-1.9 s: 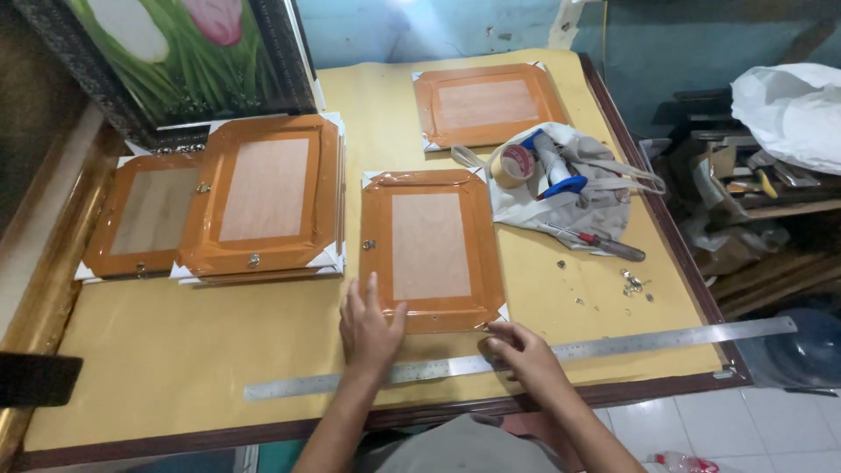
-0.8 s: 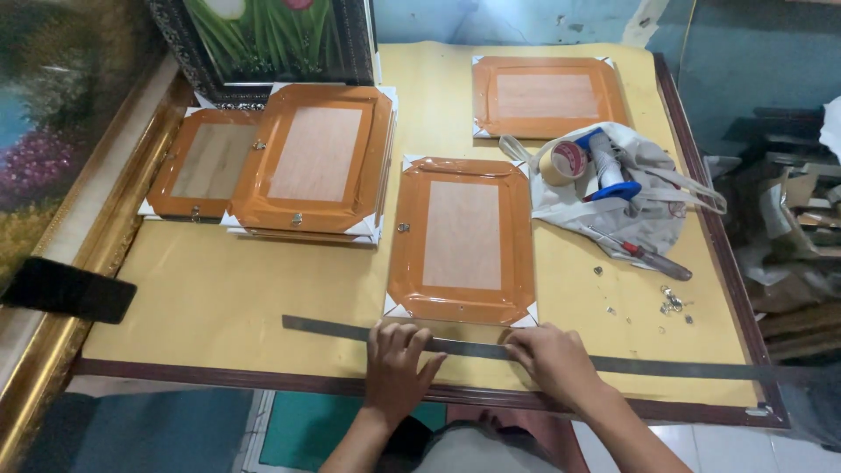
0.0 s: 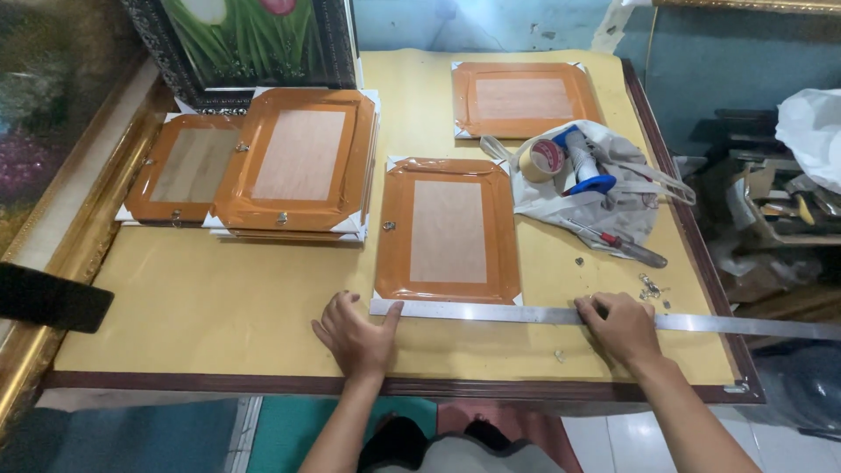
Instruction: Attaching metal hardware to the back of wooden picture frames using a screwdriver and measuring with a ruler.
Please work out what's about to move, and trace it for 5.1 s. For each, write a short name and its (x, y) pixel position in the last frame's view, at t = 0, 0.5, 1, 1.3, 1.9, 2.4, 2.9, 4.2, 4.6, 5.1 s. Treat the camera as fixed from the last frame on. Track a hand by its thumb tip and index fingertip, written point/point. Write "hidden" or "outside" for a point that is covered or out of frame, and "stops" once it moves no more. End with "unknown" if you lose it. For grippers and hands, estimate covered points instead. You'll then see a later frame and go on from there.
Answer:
long steel ruler: (654, 321) (656, 325) (667, 318) (661, 316) (644, 320) (635, 318) (619, 317) stops
screwdriver with clear and red handle: (619, 243) (619, 243) (619, 243) (616, 238) (610, 240) (570, 226) (497, 262) (486, 265) stops
left hand: (402, 305)/(358, 298) (400, 306)/(368, 314) (401, 302)/(374, 312) stops
right hand: (574, 294)/(588, 322) (579, 303)/(585, 300) (593, 292)/(591, 285) (610, 242)/(602, 231) (605, 242)/(601, 231) (580, 220)/(572, 190) (470, 257)/(472, 281) (453, 274)/(461, 289) stops

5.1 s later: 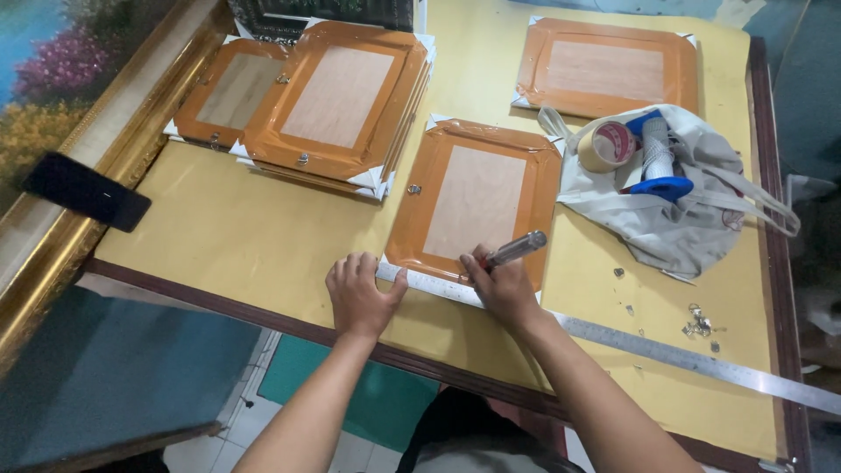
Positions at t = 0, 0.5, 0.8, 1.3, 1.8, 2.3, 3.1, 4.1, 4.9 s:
long steel ruler: (639, 346) (640, 345) (638, 344) (640, 345) (640, 346) (638, 346) (640, 342) (644, 357) (611, 355)
screwdriver with clear and red handle: (499, 256) (500, 257) (500, 255) (501, 254) (500, 257) (495, 259) (511, 254) (500, 316) (440, 334)
left hand: (406, 275)/(375, 276) (405, 275)/(375, 275) (405, 274)/(375, 274) (406, 274)/(376, 275) (406, 274)/(376, 276) (406, 275)/(375, 276) (403, 271)/(375, 272) (366, 282)/(356, 295) (329, 299)/(321, 292)
right hand: (466, 259)/(473, 274) (460, 260)/(467, 275) (460, 260)/(468, 275) (462, 260)/(469, 275) (462, 260)/(468, 275) (461, 261)/(469, 275) (472, 247)/(468, 258) (493, 283)/(499, 300) (445, 317)/(436, 313)

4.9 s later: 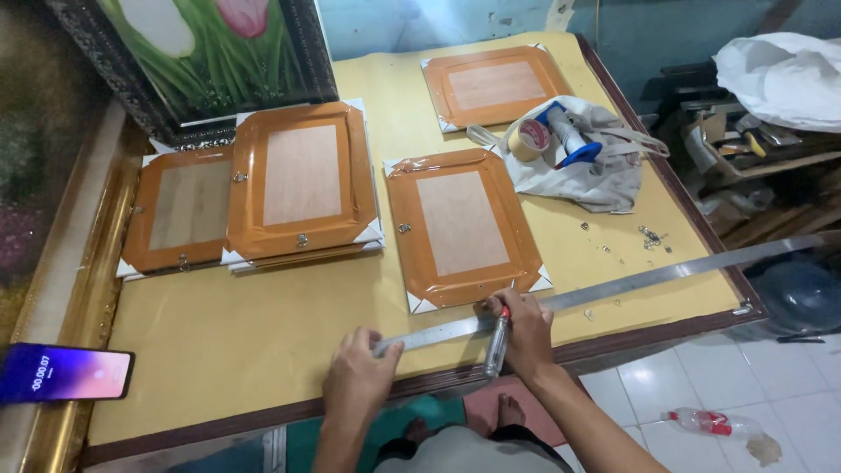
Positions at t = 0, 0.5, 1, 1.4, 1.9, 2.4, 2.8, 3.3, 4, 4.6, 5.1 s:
screwdriver with clear and red handle: (502, 327) (531, 308) (618, 273) (681, 232) (671, 221) (621, 284) (652, 269) (674, 240) (565, 259) (522, 278) (523, 281)
small metal ring hanger: hidden hidden hidden hidden hidden (602, 300) (617, 294) (600, 280) (478, 290) (494, 292) (501, 296)
tiny screw: hidden hidden hidden hidden hidden hidden hidden hidden (538, 269) (500, 289) (503, 294)
left hand: (399, 344)/(383, 344) (514, 348)/(506, 363) (594, 320)/(593, 326) (616, 293)/(610, 293) (608, 296)/(607, 297) (610, 302)/(601, 297) (614, 295)/(614, 296) (596, 281)/(594, 282) (478, 292)/(477, 293) (495, 295)/(491, 297) (502, 299)/(501, 299)
right hand: (498, 312)/(490, 312) (536, 302)/(528, 265) (632, 268)/(609, 259) (666, 229)/(664, 237) (653, 224)/(655, 233) (607, 300)/(599, 292) (631, 275)/(624, 272) (666, 245)/(658, 248) (540, 265)/(545, 272) (506, 288)/(497, 289) (502, 296)/(504, 291)

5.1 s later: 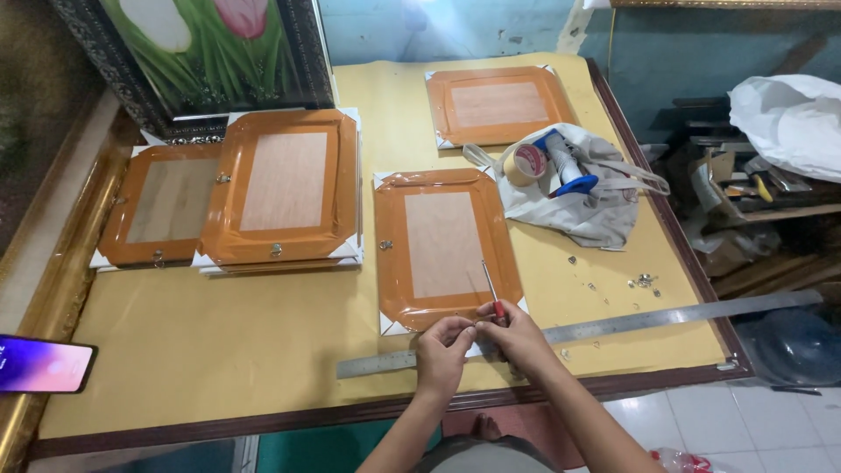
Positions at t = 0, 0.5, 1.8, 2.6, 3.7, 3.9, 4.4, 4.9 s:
screwdriver with clear and red handle: (499, 311) (568, 266) (495, 299) (493, 302) (496, 300) (495, 301) (489, 303) (483, 304)
small metal ring hanger: (474, 325) (447, 311) (454, 310) stops
tiny screw: (477, 323) (450, 309) (458, 310) stops
left hand: (475, 328)/(474, 327) (442, 316)/(441, 308) (451, 314)/(452, 305) stops
right hand: (476, 325)/(479, 319) (551, 271)/(546, 262) (508, 305)/(495, 293) (509, 310)/(493, 297) (507, 310)/(496, 296) (508, 311)/(495, 298) (513, 308)/(490, 308) (503, 302)/(482, 303)

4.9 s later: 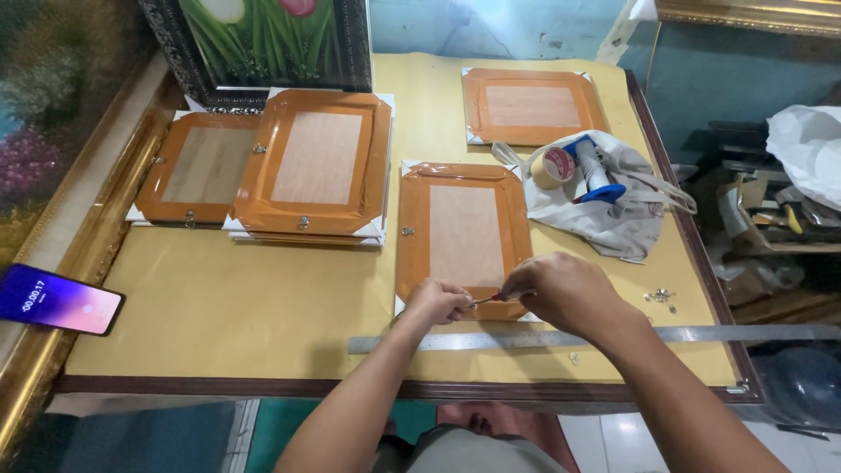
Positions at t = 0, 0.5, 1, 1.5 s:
right hand: (525, 296)/(504, 295) (508, 290)/(494, 292) (524, 287)/(508, 280) (495, 295)/(513, 287)

